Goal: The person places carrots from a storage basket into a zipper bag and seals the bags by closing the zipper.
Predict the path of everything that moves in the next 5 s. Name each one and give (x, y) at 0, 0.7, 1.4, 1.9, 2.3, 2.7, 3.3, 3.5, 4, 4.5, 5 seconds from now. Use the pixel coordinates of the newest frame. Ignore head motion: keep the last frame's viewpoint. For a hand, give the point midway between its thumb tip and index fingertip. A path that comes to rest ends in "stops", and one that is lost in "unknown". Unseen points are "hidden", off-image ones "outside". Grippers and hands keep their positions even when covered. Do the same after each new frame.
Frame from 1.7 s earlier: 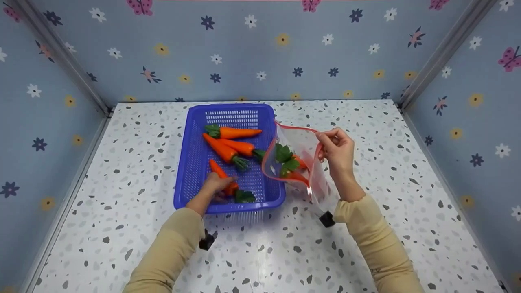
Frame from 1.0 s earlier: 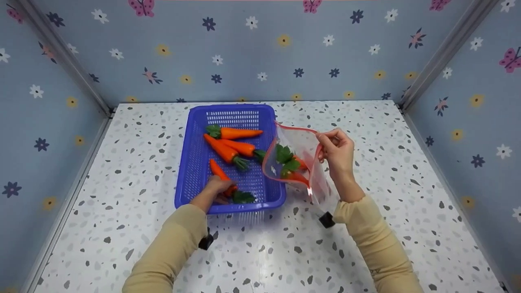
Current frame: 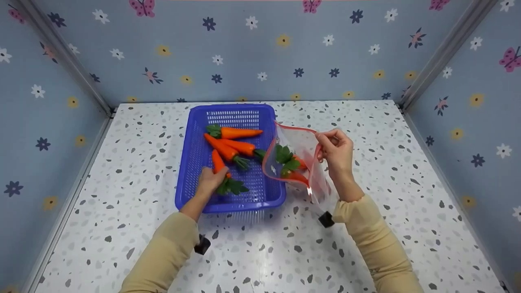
orange carrot with green leaves: (221, 167) (220, 155) (247, 158) (271, 164) (282, 164) (292, 162) (297, 165) (301, 173) (302, 174) hidden hidden
left hand: (215, 167) (215, 158) (241, 166) (262, 172) (273, 169) (282, 165) (287, 154) (286, 148) (281, 140) (256, 122) (234, 119)

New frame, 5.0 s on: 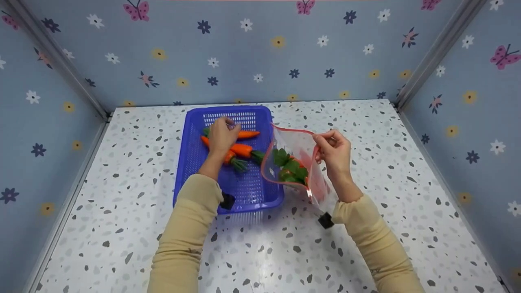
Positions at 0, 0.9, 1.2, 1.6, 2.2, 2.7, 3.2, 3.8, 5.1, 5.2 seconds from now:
orange carrot with green stalks: (225, 154) (225, 154) (225, 154) (222, 153) (221, 152) (220, 152) (220, 152) (215, 140) (241, 124) (245, 127)
left hand: (231, 121) (215, 140) (216, 141) (216, 136) (225, 132) (225, 129) (221, 149) (214, 138) (234, 131) (238, 134)

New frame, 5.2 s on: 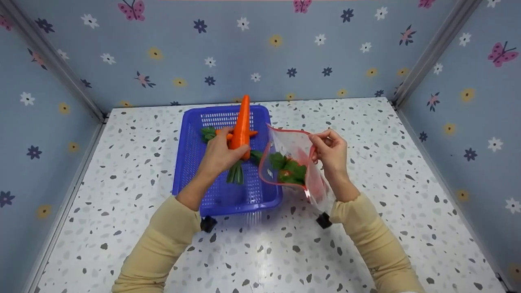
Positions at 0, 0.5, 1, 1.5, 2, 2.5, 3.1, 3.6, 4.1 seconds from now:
orange carrot with green stalks: (242, 128) (263, 149) (278, 162) (287, 158) (291, 154) (294, 159) (300, 155) stops
left hand: (236, 135) (254, 157) (267, 169) (277, 167) (278, 159) (282, 148) (271, 136) (255, 124) (240, 122)
right hand: (306, 133) (306, 133) (306, 133) (306, 133) (308, 132) (313, 129) (320, 126) stops

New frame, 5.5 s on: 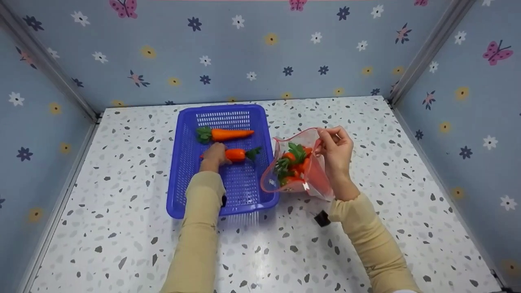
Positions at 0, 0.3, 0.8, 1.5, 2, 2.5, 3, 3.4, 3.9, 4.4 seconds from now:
orange carrot with green leaves: (230, 155) (230, 155) (231, 150) (233, 148) (234, 152) (257, 165) (278, 168) (289, 164) (295, 164) (295, 171)
left hand: (224, 153) (223, 156) (225, 152) (230, 144) (227, 153) (251, 165) (270, 169) (280, 165) (290, 157) (292, 152)

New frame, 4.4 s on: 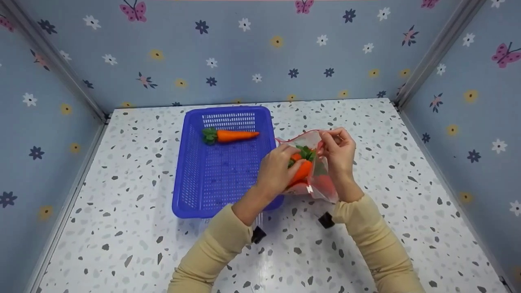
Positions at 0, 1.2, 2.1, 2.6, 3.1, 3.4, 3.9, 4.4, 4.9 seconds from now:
left hand: (297, 153) (252, 120) (226, 132) (222, 134) (224, 136) (223, 139) (223, 146) (229, 139) (232, 134)

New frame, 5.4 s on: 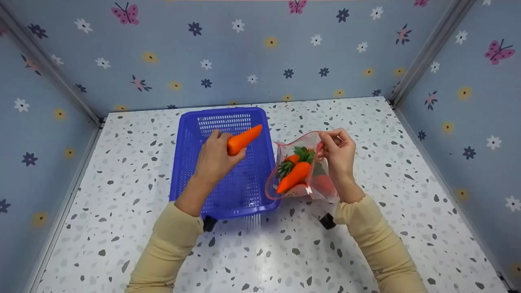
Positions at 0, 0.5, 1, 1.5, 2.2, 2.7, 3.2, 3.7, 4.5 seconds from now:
orange carrot with green leaves: (242, 141) (260, 156) (284, 171) (297, 172) (300, 173) (293, 178) (293, 178) hidden hidden
left hand: (233, 141) (250, 159) (273, 173) (289, 170) (294, 157) (280, 148) (272, 148) (275, 153) (270, 129)
right hand: (316, 129) (314, 130) (314, 131) (313, 131) (314, 131) (313, 130) (311, 131) (310, 131) (327, 149)

